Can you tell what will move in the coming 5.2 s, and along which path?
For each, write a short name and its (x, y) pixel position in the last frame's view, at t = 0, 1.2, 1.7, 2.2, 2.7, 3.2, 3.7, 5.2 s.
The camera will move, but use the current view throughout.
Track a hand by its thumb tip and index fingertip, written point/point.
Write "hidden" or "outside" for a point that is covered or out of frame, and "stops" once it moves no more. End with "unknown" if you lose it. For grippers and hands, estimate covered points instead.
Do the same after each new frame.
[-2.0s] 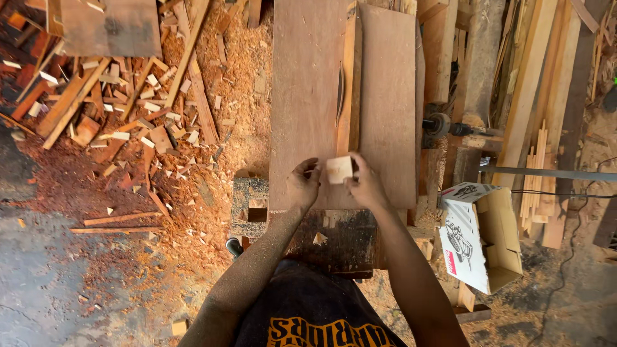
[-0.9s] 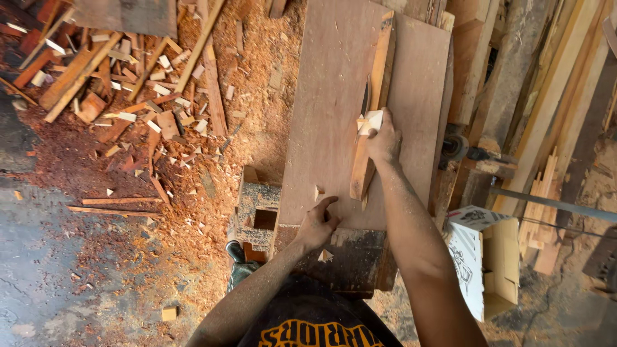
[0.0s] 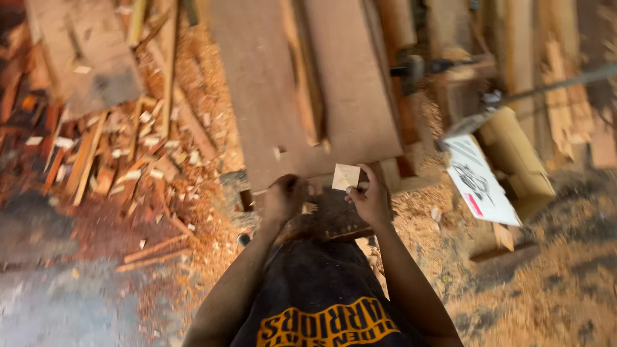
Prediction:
bunch of square wooden blocks: hidden hidden (346, 267) (346, 267) (346, 267) (352, 215) (351, 224) (355, 236)
left hand: (300, 180)/(298, 179) (263, 127)/(269, 128) (319, 166)/(312, 153) (313, 196)/(312, 191) (326, 212)/(323, 200) (357, 220)/(353, 205) (344, 215)/(358, 212) (352, 234)/(353, 222)
right hand: (350, 189)/(360, 166) (406, 229)/(407, 226) (353, 298)/(355, 297) (342, 322)/(339, 324) (356, 254)/(357, 258) (350, 226)/(355, 237) (354, 244)/(364, 242) (359, 245)/(370, 243)

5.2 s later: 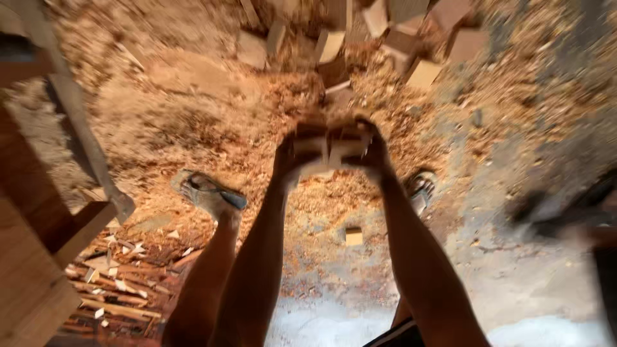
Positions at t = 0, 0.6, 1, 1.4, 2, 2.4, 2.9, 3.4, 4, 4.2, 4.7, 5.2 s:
bunch of square wooden blocks: (330, 147) outside outside outside outside stops
left hand: (319, 162)/(305, 135) outside outside outside outside outside outside outside outside outside outside outside
right hand: (342, 166)/(357, 122) outside outside outside outside outside outside outside outside outside outside outside

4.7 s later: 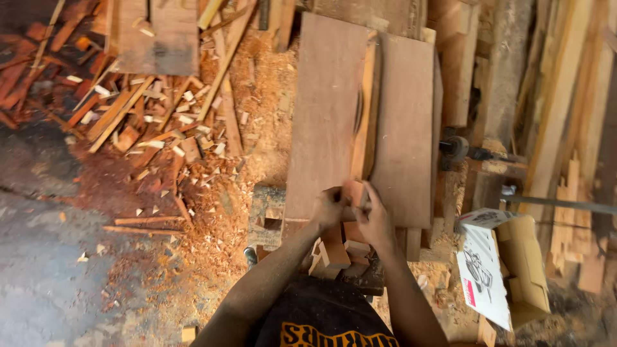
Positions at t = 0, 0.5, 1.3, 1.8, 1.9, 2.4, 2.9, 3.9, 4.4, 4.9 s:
tan square wooden block: (355, 193) (374, 216) (360, 201) (366, 159) (368, 150) (371, 124) (371, 152) (375, 197) (360, 192) (364, 159)
left hand: (348, 198)/(344, 193) (318, 201)/(315, 189) (356, 196)/(357, 190) (363, 197)/(355, 167) (369, 186)/(355, 160) (357, 177)/(343, 154) (336, 196)/(330, 186) (328, 168)/(320, 158) (353, 186)/(357, 181) (367, 190)/(358, 165)
right hand: (358, 208)/(369, 180) (373, 231)/(394, 210) (366, 214)/(368, 182) (372, 172)/(379, 147) (375, 162)/(381, 137) (379, 134)/(385, 109) (376, 161)/(380, 138) (380, 205)/(392, 200) (368, 205)/(374, 178) (368, 169)/(380, 144)

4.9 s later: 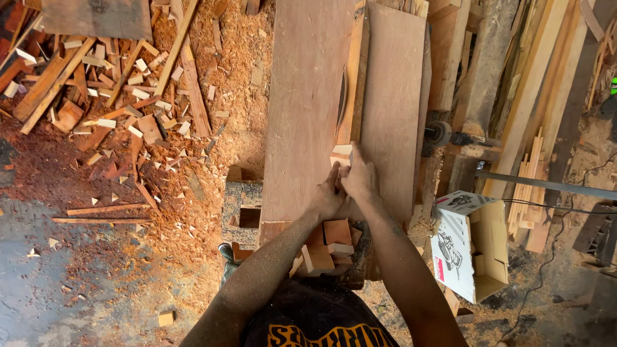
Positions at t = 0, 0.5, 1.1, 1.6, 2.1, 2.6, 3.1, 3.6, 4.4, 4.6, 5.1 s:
tan square wooden block: (341, 156) (346, 120) (346, 197) (356, 206) (337, 223) (343, 174) (348, 141) (350, 118) (388, 237) (443, 260) hidden
left hand: (345, 189)/(334, 161) (325, 181)/(320, 166) (322, 199)/(320, 191) (309, 196)/(314, 196) (329, 208)/(336, 205) (341, 208)/(334, 181) (347, 181)/(335, 151) (319, 212)/(313, 189) (369, 252)/(370, 243) (341, 236)/(320, 201) (336, 259)/(333, 258)
right hand: (345, 168)/(358, 140) (352, 130)/(362, 102) (350, 208)/(361, 183) (350, 223)/(374, 208) (346, 236)/(350, 200) (348, 188)/(359, 161) (350, 153)/(365, 126) (353, 125)/(365, 101) (387, 251)/(410, 233) (437, 266)/(458, 264) (446, 266)/(453, 261)

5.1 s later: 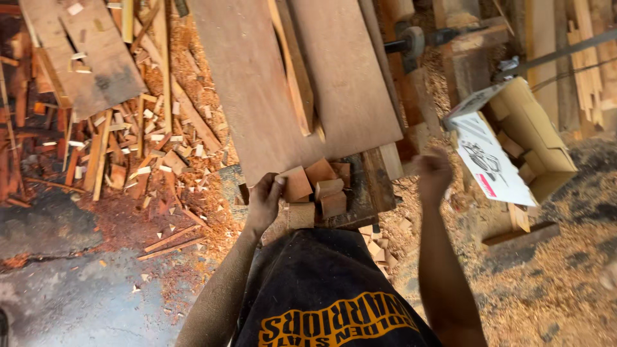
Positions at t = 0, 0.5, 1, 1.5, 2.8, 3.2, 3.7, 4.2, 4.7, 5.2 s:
reddish square wooden block: (295, 183) (292, 159) (297, 119) (291, 97) (296, 104) (308, 141) (303, 145) (302, 144) (300, 106) (291, 71)
left hand: (282, 177)/(287, 180) (276, 167)/(284, 167) (285, 143)/(278, 128) (292, 132)/(271, 105) (260, 136)/(257, 131) (287, 151)/(286, 143) (285, 150)/(288, 144) (285, 141)/(287, 133) (294, 140)/(283, 121) (265, 121)/(250, 105)
right hand: (419, 155)/(425, 147) (286, 178)/(291, 139) (289, 125)/(290, 94) (282, 101)/(280, 69) (286, 109)/(286, 76) (302, 156)/(313, 125) (300, 158)/(303, 150) (296, 149)/(287, 117) (293, 112)/(293, 79) (288, 72)/(286, 42)

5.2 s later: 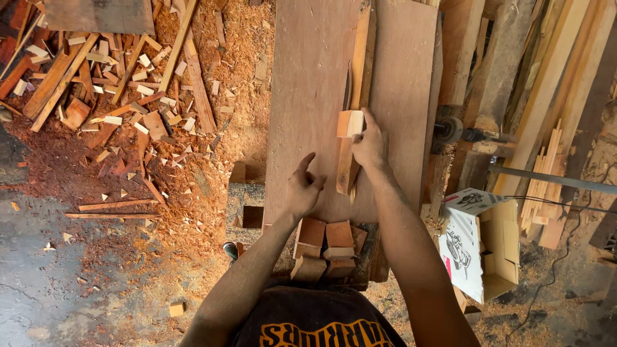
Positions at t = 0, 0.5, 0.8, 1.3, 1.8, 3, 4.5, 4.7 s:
reddish square wooden block: (350, 124) (353, 124) (341, 202) (349, 221) (355, 218) (344, 164) (340, 208) (335, 228)
left hand: (322, 178)/(311, 153) (298, 204)/(292, 188) (337, 212)/(333, 209) (332, 234)/(330, 233) (334, 231)/(338, 230) (345, 199)/(342, 174) (324, 217)/(330, 212) (326, 220)/(334, 218)
right hand: (358, 136)/(367, 108) (358, 133)/(368, 106) (345, 220)/(360, 190) (351, 233)/(374, 210) (353, 234)/(373, 211) (348, 178)/(361, 150) (339, 228)/(355, 207) (350, 243)/(360, 224)

